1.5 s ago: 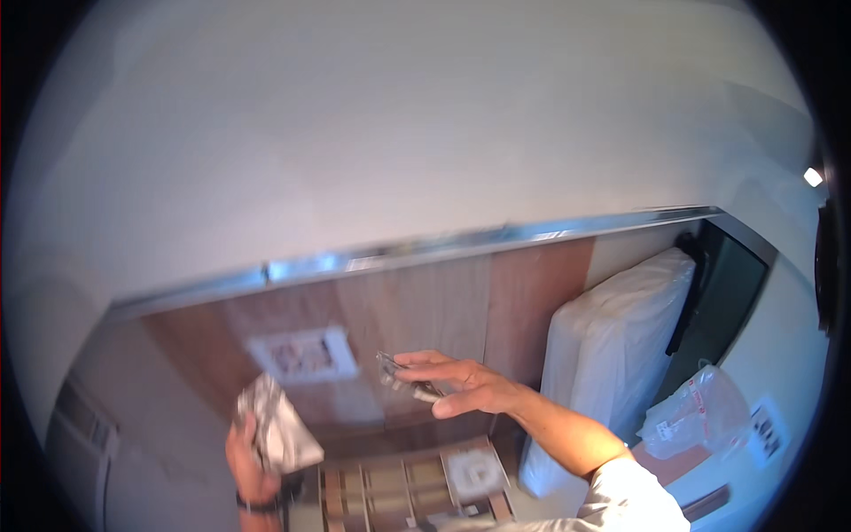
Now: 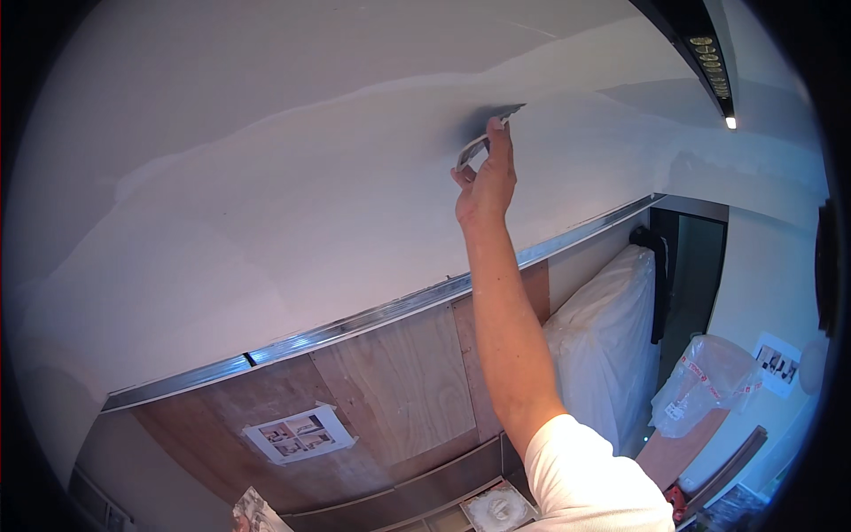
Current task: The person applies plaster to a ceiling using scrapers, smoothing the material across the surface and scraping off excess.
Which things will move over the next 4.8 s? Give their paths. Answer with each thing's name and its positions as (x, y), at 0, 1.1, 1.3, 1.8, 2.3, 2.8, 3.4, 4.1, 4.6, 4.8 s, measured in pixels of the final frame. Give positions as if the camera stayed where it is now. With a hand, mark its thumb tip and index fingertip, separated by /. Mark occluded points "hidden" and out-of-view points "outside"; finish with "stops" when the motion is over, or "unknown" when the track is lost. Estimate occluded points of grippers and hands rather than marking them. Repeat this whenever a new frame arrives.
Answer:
metal scraper with cream rim: (489, 130) (178, 221) (162, 239) (454, 167) (511, 117) (335, 137) (155, 258) (519, 160) (486, 142) (435, 146)
plaster-covered square scraper: (258, 515) outside outside (238, 516) (260, 514) outside outside (264, 509) (251, 523) (248, 527)
left hand: (242, 524)/(254, 516) outside outside outside/(243, 531) (248, 529)/(264, 524) outside outside outside/(270, 524) outside outside
right hand: (494, 123)/(493, 123) (140, 237)/(183, 203) (125, 264)/(160, 225) (445, 179)/(458, 159) (512, 114)/(519, 110) (288, 153)/(346, 122) (130, 298)/(159, 240) (526, 150)/(525, 147) (481, 137)/(490, 131) (414, 150)/(439, 139)

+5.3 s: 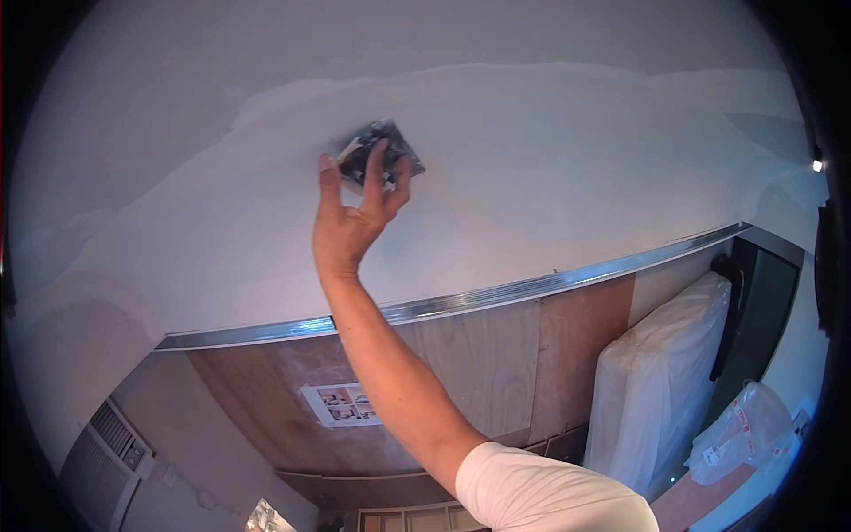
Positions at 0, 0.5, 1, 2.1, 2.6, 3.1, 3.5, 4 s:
metal scraper with cream rim: (378, 153) (284, 217) (644, 147) (217, 254) (373, 489) (481, 453) (522, 445) (536, 456)
plaster-covered square scraper: (267, 519) (269, 511) (295, 474) (271, 517) (329, 487) (397, 476) (417, 476) (417, 495)
left hand: (254, 529)/(267, 520) (257, 528)/(272, 516) (281, 493)/(299, 488) (258, 529)/(270, 519) (342, 496)/(340, 487) (385, 478)/(388, 463) (430, 480)/(407, 460) (394, 489)/(405, 478)
right hand: (325, 167)/(384, 140) (254, 244)/(293, 199) (653, 151)/(649, 137) (194, 308)/(220, 241) (400, 522)/(366, 499) (498, 459)/(476, 452) (554, 435)/(517, 439) (574, 436)/(528, 448)

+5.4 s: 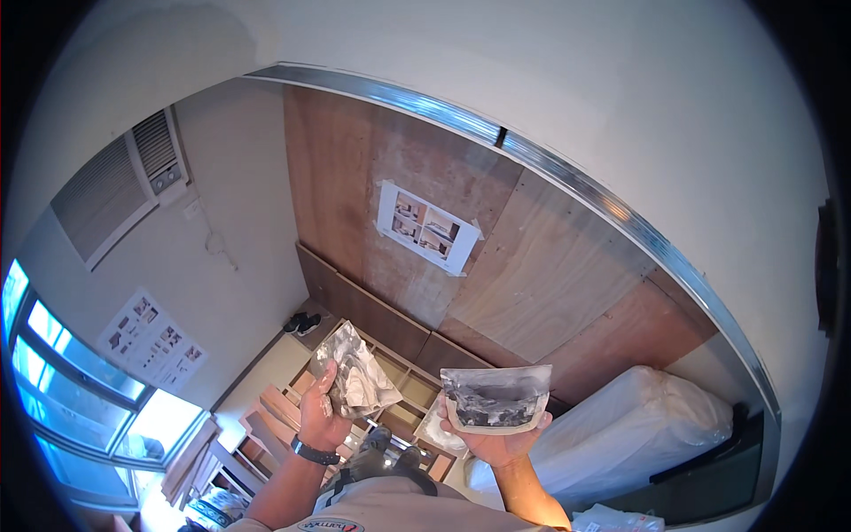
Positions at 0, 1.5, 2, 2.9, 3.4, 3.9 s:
metal scraper with cream rim: (495, 399) (438, 322) (404, 362) (412, 357) (458, 285) (429, 75)
plaster-covered square scraper: (355, 372) (353, 360) (352, 367) (320, 370) (330, 387) (274, 405)
left hand: (329, 362)/(348, 354) (325, 368)/(332, 352) (329, 351)/(343, 342) (296, 360)/(306, 347) (307, 384)/(317, 373) (257, 412)/(257, 396)
right hand: (553, 415)/(465, 375) (469, 370)/(435, 326) (445, 397)/(407, 383) (450, 368)/(407, 352) (524, 268)/(441, 266) (507, 86)/(422, 45)

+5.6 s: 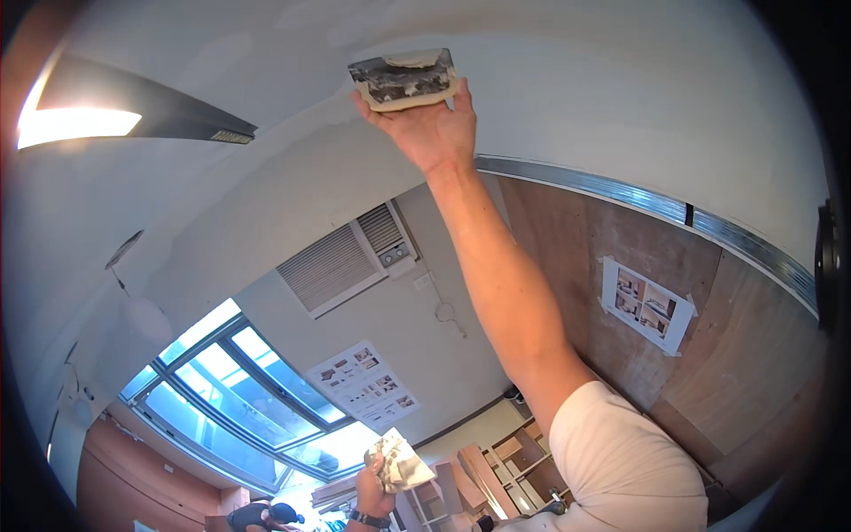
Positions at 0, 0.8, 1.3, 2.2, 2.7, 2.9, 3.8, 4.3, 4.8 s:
metal scraper with cream rim: (404, 78) (409, 65) (406, 50) outside outside (655, 23) (485, 209) (456, 161) (412, 71)
plaster-covered square scraper: (398, 462) (395, 460) (394, 459) (394, 452) (402, 451) (409, 453) (413, 460) (409, 463) (380, 476)
left hand: (378, 456)/(388, 448) (378, 456)/(385, 446) (377, 455)/(384, 446) (377, 448)/(383, 438) (386, 446)/(394, 437) (390, 448)/(399, 439) (395, 454)/(404, 446) (388, 457)/(397, 450) (362, 469)/(371, 461)
right hand: (461, 82)/(410, 58) (460, 66)/(407, 49) (459, 52)/(411, 36) outside unknown

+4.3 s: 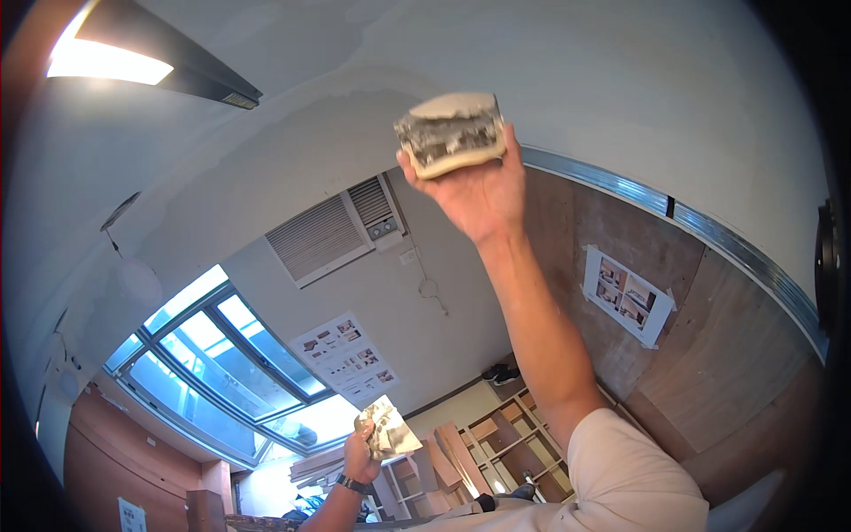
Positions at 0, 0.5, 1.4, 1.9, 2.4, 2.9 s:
metal scraper with cream rim: (452, 134) (417, 49) outside outside (670, 43) (727, 185)
plaster-covered square scraper: (387, 430) (359, 442) (355, 435) (359, 427) (364, 425) (369, 426)
left hand: (367, 423)/(376, 416) (341, 434)/(350, 427) (340, 428)/(346, 422) (342, 421)/(348, 413) (347, 420)/(354, 412) (354, 419)/(361, 411)
right hand: (512, 122)/(454, 106) (464, 51)/(423, 35) (541, 6)/outside outside unknown

